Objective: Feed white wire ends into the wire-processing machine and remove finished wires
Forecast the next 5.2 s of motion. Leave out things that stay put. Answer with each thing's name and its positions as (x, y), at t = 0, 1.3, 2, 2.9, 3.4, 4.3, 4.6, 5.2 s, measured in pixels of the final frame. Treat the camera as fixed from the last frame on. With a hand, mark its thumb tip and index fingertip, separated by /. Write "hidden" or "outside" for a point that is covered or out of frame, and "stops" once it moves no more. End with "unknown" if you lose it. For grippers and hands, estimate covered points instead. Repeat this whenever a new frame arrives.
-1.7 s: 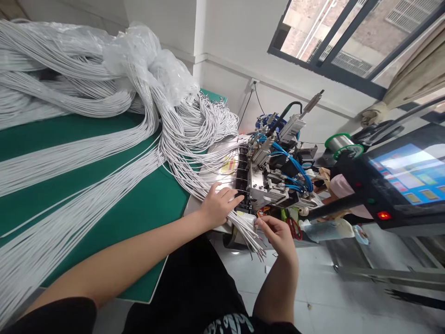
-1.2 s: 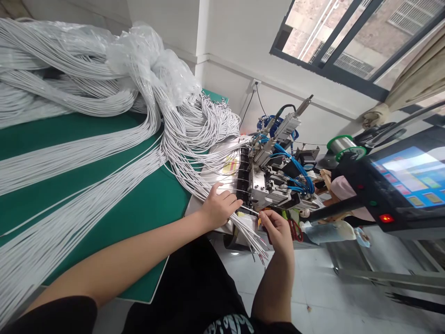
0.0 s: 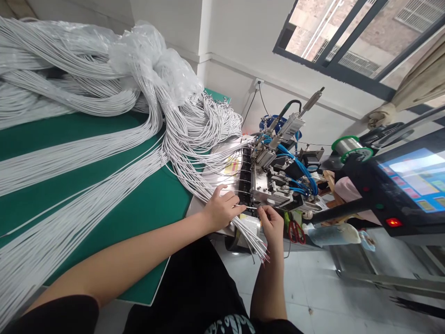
left hand: (234, 207)/(245, 207) (229, 210)/(243, 198) (228, 210)/(242, 200) (234, 207)/(236, 210) (234, 207)/(246, 208) (230, 208)/(239, 206) stops
right hand: (260, 209)/(260, 217) (265, 233)/(266, 240) (268, 218)/(267, 221) (264, 199)/(262, 201) (268, 210)/(265, 210) (258, 207)/(260, 217) (257, 208)/(260, 216) (251, 235)/(253, 239)

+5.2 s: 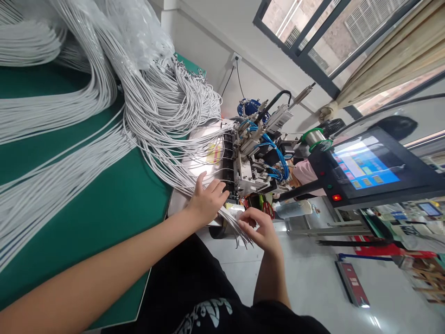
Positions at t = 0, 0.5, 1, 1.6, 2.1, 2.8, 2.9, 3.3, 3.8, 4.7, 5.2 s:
bundle of white wires: (232, 221) (233, 220) (234, 223) (233, 221) (233, 221) (233, 222) (232, 221) (232, 222) (236, 231) (236, 229) (233, 226)
white wire: (234, 217) (239, 197) (237, 199) (236, 196) (235, 196) (233, 195) (233, 195) hidden hidden hidden hidden
white wire: hidden hidden hidden hidden hidden hidden hidden (238, 224) (247, 205) (239, 196) (235, 196)
left hand: (214, 202)/(228, 194) (224, 195)/(233, 191) (226, 196)/(224, 202) (226, 196)/(230, 198) (220, 195)/(228, 194) (212, 201)/(225, 195) (212, 201)/(225, 194) (213, 201)/(227, 192) (229, 205)/(240, 203) (225, 200)/(232, 198) (215, 204)/(227, 196)
right hand: (240, 223)/(241, 225) (247, 200)/(245, 204) (248, 197)/(246, 200) (243, 196)/(243, 202) (242, 196)/(244, 204) (250, 199)/(248, 207) (252, 205)/(250, 212) (246, 233)/(247, 237) (256, 204)/(254, 207) (245, 196)/(245, 203) (242, 196)/(244, 203)

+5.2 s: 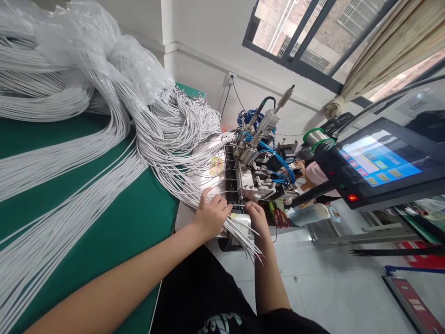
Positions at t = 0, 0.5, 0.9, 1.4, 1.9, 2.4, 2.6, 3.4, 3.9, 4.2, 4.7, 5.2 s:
bundle of white wires: (239, 237) (238, 235) (240, 238) (244, 248) (242, 239) (239, 235) (238, 235) (238, 234) (242, 239) (242, 241) (238, 254) (240, 255)
white wire: hidden hidden (252, 225) (254, 219) (241, 207) (238, 206) (238, 206) (235, 199) hidden hidden hidden hidden
white wire: hidden hidden hidden hidden hidden hidden hidden hidden (241, 228) (247, 218) (257, 218) (255, 219)
left hand: (219, 216)/(230, 206) (219, 215)/(229, 208) (225, 212)/(239, 209) (237, 222)/(243, 219) (225, 214)/(234, 208) (220, 214)/(230, 207) (220, 215)/(230, 206) (220, 215)/(229, 204) (233, 214)/(240, 209) (231, 219)/(242, 210) (239, 228)/(245, 218) (237, 229)/(236, 227)
right hand: (246, 205)/(249, 213) (260, 220)/(258, 232) (264, 232)/(262, 236) (266, 211)/(264, 215) (250, 206)/(249, 211) (247, 204)/(249, 211) (247, 205)/(249, 212) (253, 205)/(253, 213) (248, 236)/(239, 225) (255, 223)/(250, 218) (272, 214)/(268, 213) (272, 210)/(265, 209)

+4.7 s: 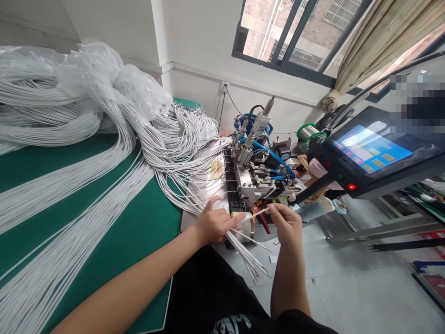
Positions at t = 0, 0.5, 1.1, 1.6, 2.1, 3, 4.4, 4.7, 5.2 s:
bundle of white wires: (241, 249) (244, 249) (243, 238) (243, 232) (243, 231) (242, 229) (235, 225) (236, 225) (238, 228)
white wire: (257, 213) (256, 214) (244, 206) (240, 204) (239, 205) (240, 205) hidden hidden hidden
white wire: hidden hidden hidden hidden hidden hidden (250, 222) (253, 215) (253, 211)
left hand: (240, 224)/(246, 214) (239, 225)/(238, 224) (230, 216)/(236, 206) (227, 214)/(232, 208) (227, 213)/(231, 207) (225, 216)/(230, 204) (225, 210)/(231, 203) (226, 216)/(235, 202) (221, 216)/(233, 202)
right hand: (271, 208)/(268, 208) (271, 205)/(265, 205) (251, 205)/(251, 208) (248, 202)/(251, 210) (247, 203)/(251, 210) (247, 203)/(249, 209) (262, 224)/(262, 230) (268, 218)/(262, 220) (270, 213)/(264, 210)

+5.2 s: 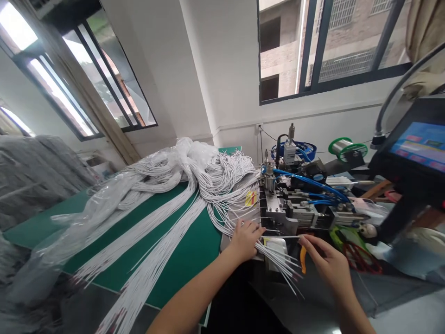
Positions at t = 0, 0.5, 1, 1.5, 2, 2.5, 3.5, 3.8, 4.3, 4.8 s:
bundle of white wires: (273, 257) (277, 266) (273, 254) (273, 259) (274, 259) (274, 259) (272, 254) stops
white wire: (284, 237) (282, 234) (272, 230) (271, 229) (271, 230) (270, 230) hidden hidden hidden hidden
left hand: (254, 241)/(265, 228) (265, 242)/(272, 236) (255, 233)/(264, 230) (253, 237)/(264, 229) (254, 237)/(264, 230) (251, 239)/(262, 230) (262, 233)/(259, 235) (260, 231)/(259, 236) (254, 234)/(263, 231) (253, 236)/(261, 232)
right hand: (302, 240)/(300, 238) (295, 230)/(290, 230) (283, 226)/(282, 230) (282, 230)/(285, 237) (282, 230)/(287, 239) (294, 242)/(301, 257) (288, 227)/(290, 234) (285, 226)/(285, 228) (281, 232)/(286, 235) (279, 229)/(286, 237)

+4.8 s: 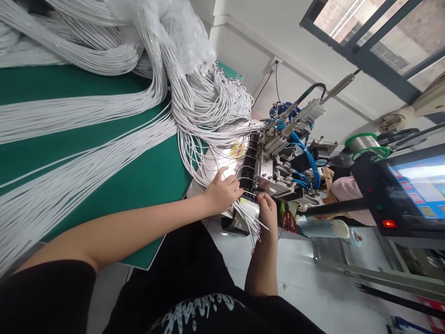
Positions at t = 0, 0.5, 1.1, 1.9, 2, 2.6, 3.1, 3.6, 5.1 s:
bundle of white wires: (245, 212) (244, 213) (243, 218) (244, 222) (244, 220) (243, 215) stops
white wire: hidden hidden (260, 208) (258, 201) (257, 197) (249, 191) (247, 193) hidden hidden
white wire: hidden hidden hidden hidden hidden hidden hidden (249, 209) (250, 193)
left hand: (231, 193)/(240, 191) (230, 192)/(236, 192) (241, 195)/(249, 195) (244, 200)/(249, 198) (243, 197)/(249, 195) (231, 196)/(238, 191) (230, 194)/(237, 192) (233, 193)/(236, 191) (237, 190)/(240, 191)
right hand: (259, 194)/(260, 202) (265, 201)/(262, 211) (272, 210)/(270, 212) (272, 196)/(269, 203) (269, 195)/(266, 202) (258, 194)/(259, 203) (266, 213)/(264, 216) (260, 214)/(261, 213) (259, 194)/(260, 200)

